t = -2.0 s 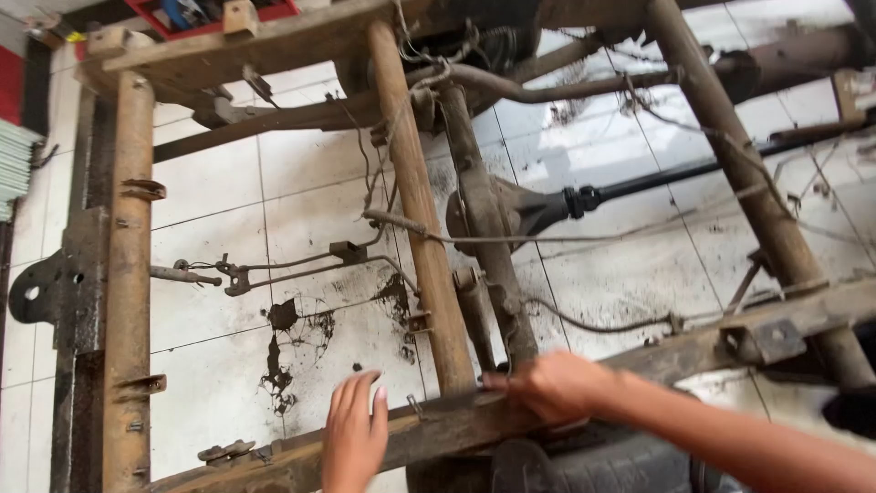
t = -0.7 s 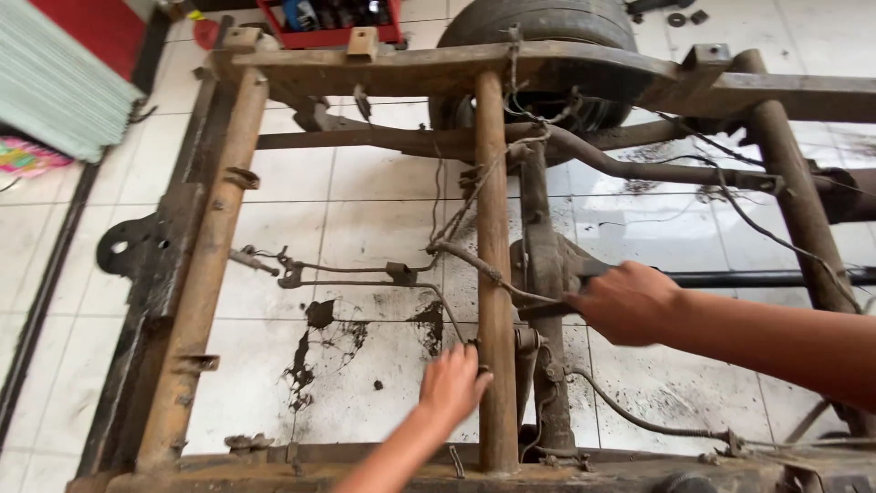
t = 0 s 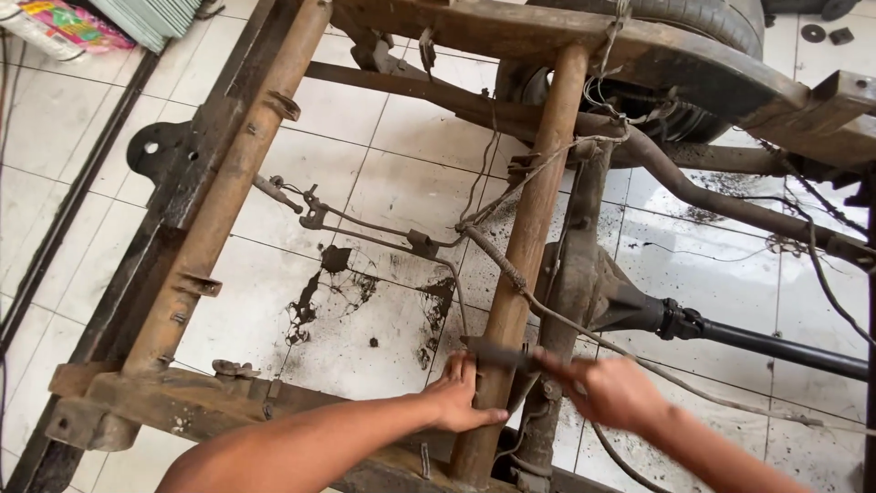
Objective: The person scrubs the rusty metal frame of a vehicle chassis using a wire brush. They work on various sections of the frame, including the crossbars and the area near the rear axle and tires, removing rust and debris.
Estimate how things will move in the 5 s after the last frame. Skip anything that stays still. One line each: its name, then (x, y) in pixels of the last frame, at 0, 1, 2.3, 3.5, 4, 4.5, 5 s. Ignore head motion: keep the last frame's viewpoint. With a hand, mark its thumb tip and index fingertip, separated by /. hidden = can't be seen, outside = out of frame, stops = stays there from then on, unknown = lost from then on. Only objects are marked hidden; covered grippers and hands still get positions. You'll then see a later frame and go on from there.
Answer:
wire brush with dark handle: (500, 356) (544, 299) (817, 185) outside (700, 33) (674, 67) (582, 280)
brake cable with coiled sheath: (495, 256) (495, 256) (665, 175) outside (651, 25) (634, 83) (562, 133)
thin grey electrical wire: (512, 190) (512, 190) (513, 193) (511, 163) (645, 209) (750, 249) (705, 247)
left hand: (505, 420)/(471, 356) (493, 388)/(458, 347) (508, 216)/(491, 164) (457, 220)/(450, 236) (675, 265)/(668, 267) (844, 319)/(773, 279) (519, 410)/(496, 377)
right hand: (561, 378)/(530, 341) (590, 328)/(569, 294) (731, 308)/(754, 308) outside (694, 95)/(709, 109) (684, 124)/(713, 134) (627, 306)/(588, 271)

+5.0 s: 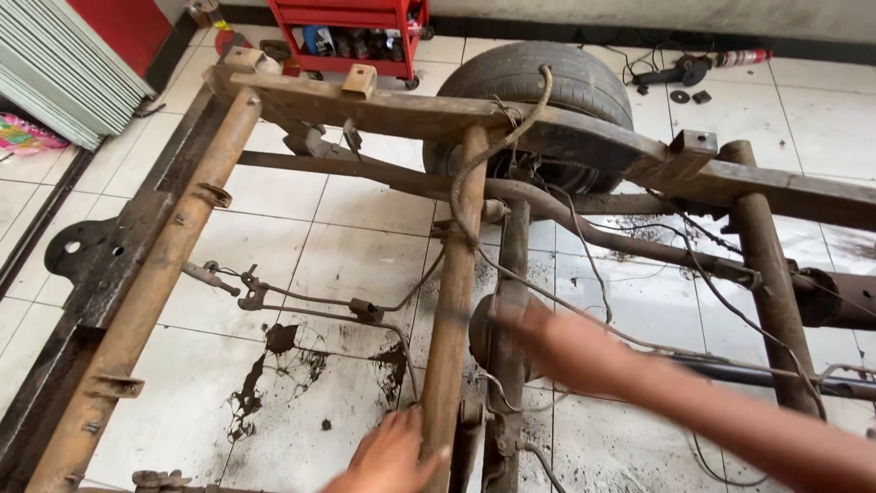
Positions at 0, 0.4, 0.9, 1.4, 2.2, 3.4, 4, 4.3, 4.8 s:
wire brush with dark handle: (472, 314) (447, 315) (424, 318) (436, 428) (449, 235) outside (406, 414) (382, 413) (380, 410)
left hand: (447, 451)/(425, 422) outside/(406, 436) (456, 488)/(400, 431) (454, 480)/(399, 426) (450, 481)/(401, 427) (351, 435)/(347, 413) (353, 442)/(354, 424) (351, 447)/(348, 427) (350, 448)/(351, 432)
right hand: (511, 332)/(477, 305) (480, 337)/(465, 322) (473, 334)/(474, 321) (490, 414)/(464, 404) (483, 250)/(469, 239) (476, 485)/(472, 470) (447, 424)/(442, 412) (429, 426)/(436, 427) (427, 425)/(435, 433)

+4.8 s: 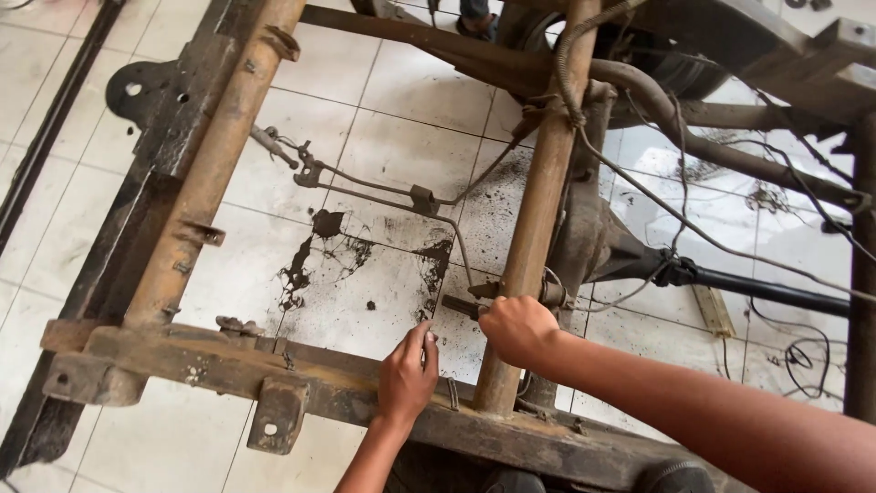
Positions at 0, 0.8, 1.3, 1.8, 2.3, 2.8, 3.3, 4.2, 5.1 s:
wire brush with dark handle: (463, 307) (496, 407) (477, 329) (485, 286) (555, 245) (559, 209) (564, 168) (566, 195) (524, 244)
left hand: (428, 338)/(428, 323) (416, 329)/(417, 312) (414, 328)/(415, 314) (408, 324)/(412, 313) (409, 332)/(412, 318) (414, 336)/(412, 322) (456, 354)/(447, 335) (514, 363)/(455, 323) (519, 383)/(480, 317)
right hand: (512, 327)/(517, 337) (552, 421)/(523, 398) (511, 369)/(517, 361) (495, 354)/(506, 348) (592, 269)/(572, 242) (562, 274)/(578, 272) (606, 186)/(592, 178) (602, 208)/(591, 179) (569, 261)/(542, 249)

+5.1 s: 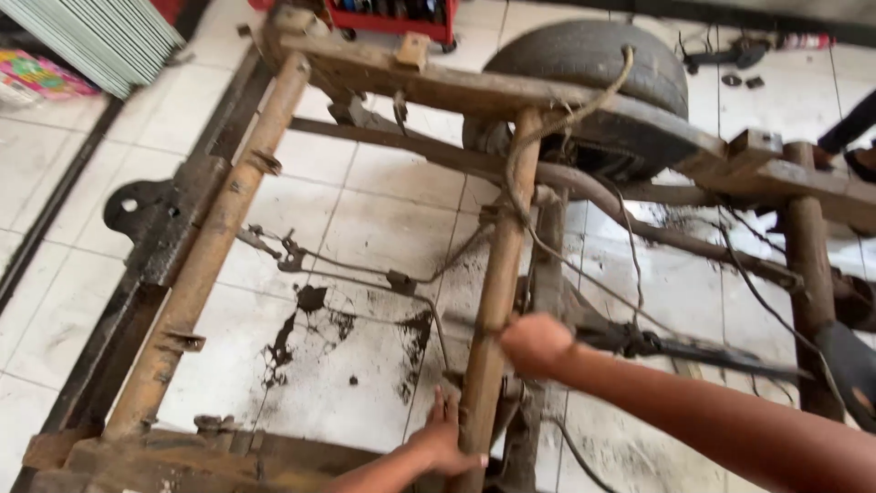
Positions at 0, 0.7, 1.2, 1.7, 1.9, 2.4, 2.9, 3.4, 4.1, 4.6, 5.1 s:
wire brush with dark handle: (476, 326) (477, 331) (496, 321) (512, 223) (531, 164) (550, 192) (576, 285) (781, 204) (869, 192) (859, 183) (765, 197)
brake cable with coiled sheath: (512, 171) (512, 171) (512, 171) (512, 171) (531, 123) (535, 172) (543, 229) (586, 126) (552, 402) (521, 264) (568, 255)
left hand: (484, 465)/(448, 395) (482, 428)/(437, 385) (500, 355)/(459, 346) (498, 358)/(458, 351) (499, 355)/(461, 352) (500, 354)/(458, 347) (490, 296)/(497, 297) (585, 139)/(584, 154) (574, 361)/(563, 356) (581, 310)/(561, 284) (539, 294)/(529, 251)
right hand: (516, 341)/(494, 329) (524, 336)/(483, 321) (547, 330)/(523, 316) (542, 263)/(525, 232) (553, 195)/(557, 171) (546, 220)/(556, 232) (586, 309)/(585, 311) (724, 248)/(704, 272) (810, 225)/(796, 213) (788, 220)/(768, 211) (725, 234)/(697, 232)

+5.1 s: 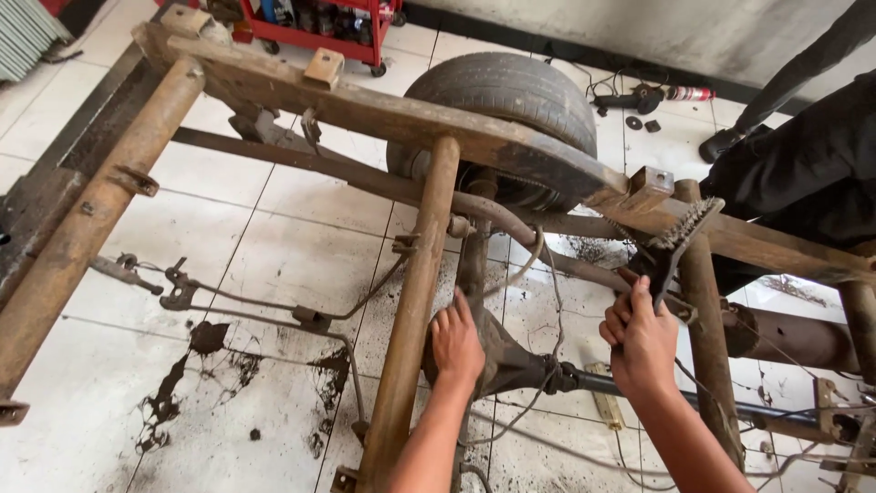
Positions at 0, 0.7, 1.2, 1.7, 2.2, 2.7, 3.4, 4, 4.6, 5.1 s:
wire brush with dark handle: (680, 244) (447, 327) (406, 317) (411, 249) (394, 237) (419, 236) (389, 239) (408, 237) (387, 239) (376, 230)
brake cable with coiled sheath: (495, 288) (434, 346) stops
left hand: (466, 329)/(457, 282) (463, 376)/(445, 350) (420, 404)/(373, 395) (419, 411)/(377, 401) (421, 407)/(378, 399) (418, 405)/(377, 397) (416, 398)/(374, 394) stops
right hand: (644, 280)/(619, 274) (492, 356)/(476, 332) (458, 305)/(431, 296) (444, 254)/(425, 252) (419, 241)/(447, 243) (438, 237)/(458, 238) (414, 238)/(411, 234) (427, 239)/(438, 232) (410, 245)/(406, 237) (403, 234)/(406, 233)

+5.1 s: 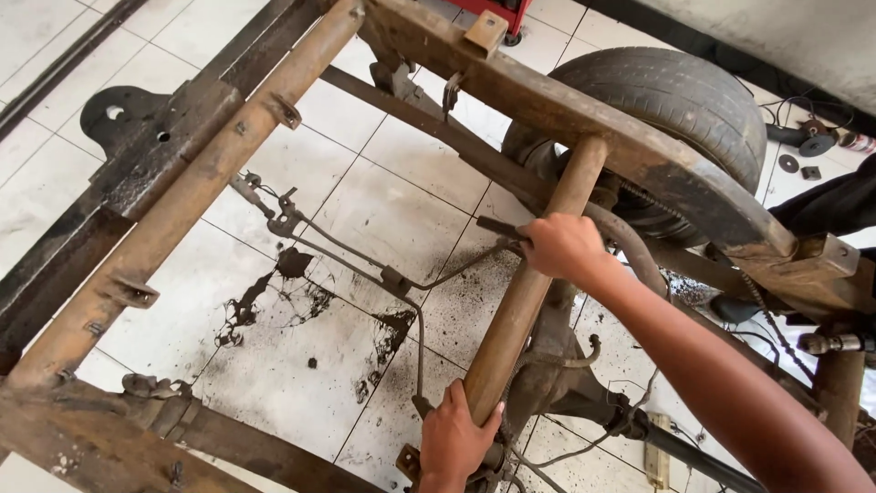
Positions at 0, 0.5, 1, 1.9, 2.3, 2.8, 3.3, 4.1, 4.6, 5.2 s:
wire brush with dark handle: (504, 230) (511, 256) (533, 260) (589, 243) (582, 249) (501, 342) (454, 424) (530, 301) (546, 261) (561, 251)
left hand: (499, 408)/(457, 389) (499, 406)/(457, 386) (499, 405)/(458, 388) (496, 407)/(456, 390) (492, 411)/(451, 396) (484, 407)/(447, 389) (476, 448)/(435, 397) (470, 432)/(422, 392) (461, 426)/(409, 391) (467, 429)/(416, 395)
right hand: (533, 243)/(532, 241) (539, 285)/(541, 279) (577, 286)/(569, 287) (601, 272)/(600, 251) (597, 283)/(595, 270) (523, 351)/(507, 336) (498, 456)/(486, 430) (545, 351)/(535, 323) (562, 290)/(556, 275) (572, 265)/(570, 271)

